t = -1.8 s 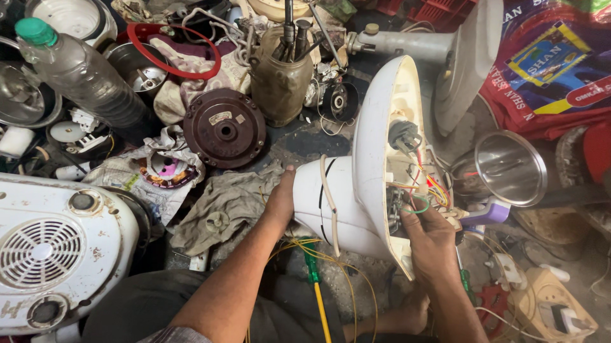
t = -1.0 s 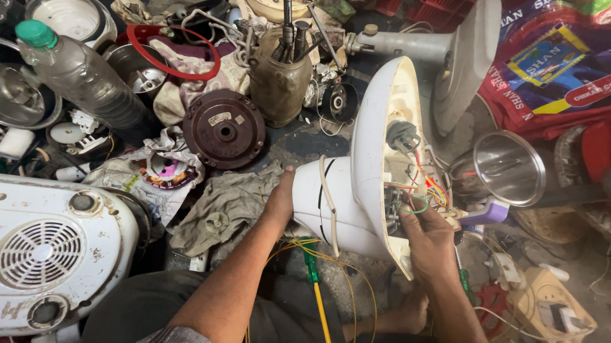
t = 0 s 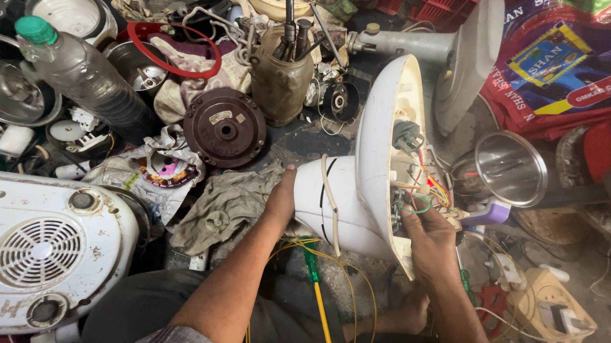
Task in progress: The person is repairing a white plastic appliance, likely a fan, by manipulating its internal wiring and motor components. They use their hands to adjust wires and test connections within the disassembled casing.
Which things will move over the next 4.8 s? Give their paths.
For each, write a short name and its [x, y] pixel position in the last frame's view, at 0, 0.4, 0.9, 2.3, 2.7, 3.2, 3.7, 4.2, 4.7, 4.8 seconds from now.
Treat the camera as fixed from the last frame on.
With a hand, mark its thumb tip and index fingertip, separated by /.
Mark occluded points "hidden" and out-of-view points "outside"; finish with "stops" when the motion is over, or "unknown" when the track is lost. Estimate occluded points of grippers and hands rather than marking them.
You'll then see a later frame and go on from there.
white plastic appliance casing with motor: [372, 185] [371, 185] [368, 186] [350, 180] [345, 181] [342, 181] [354, 176] [353, 177] stops
left hand: [291, 166]/[308, 177] [290, 168]/[311, 181] [289, 168]/[307, 184] [300, 198]/[306, 193] [300, 199]/[306, 191] stops
right hand: [405, 211]/[404, 197] [404, 211]/[403, 196] [404, 211]/[404, 198] [395, 209]/[396, 199] [392, 209]/[391, 197] [390, 206]/[390, 193] [371, 218]/[391, 186] [371, 221]/[391, 189] stops

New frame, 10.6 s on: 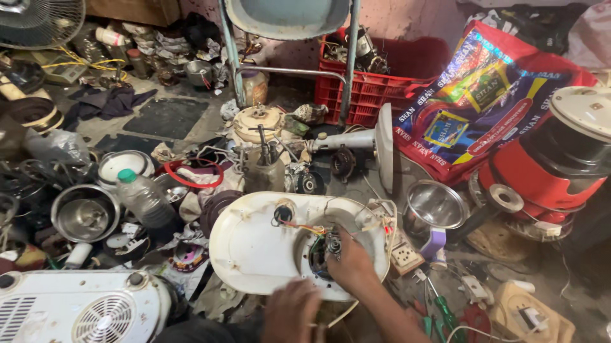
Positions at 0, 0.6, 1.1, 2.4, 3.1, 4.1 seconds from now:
white plastic appliance casing with motor: [302, 246] [309, 243] [319, 237] [356, 284] [364, 279] [329, 235]
left hand: [318, 321]/[312, 283] [323, 286]/[322, 285] [332, 227]/[314, 226] [287, 244]/[310, 253] [297, 255]/[307, 259] [345, 301]/[348, 295]
right hand: [330, 255]/[342, 223] [400, 277]/[395, 275] [393, 282]/[388, 274] outside/[453, 323] outside/[483, 333] [367, 289]/[349, 275]

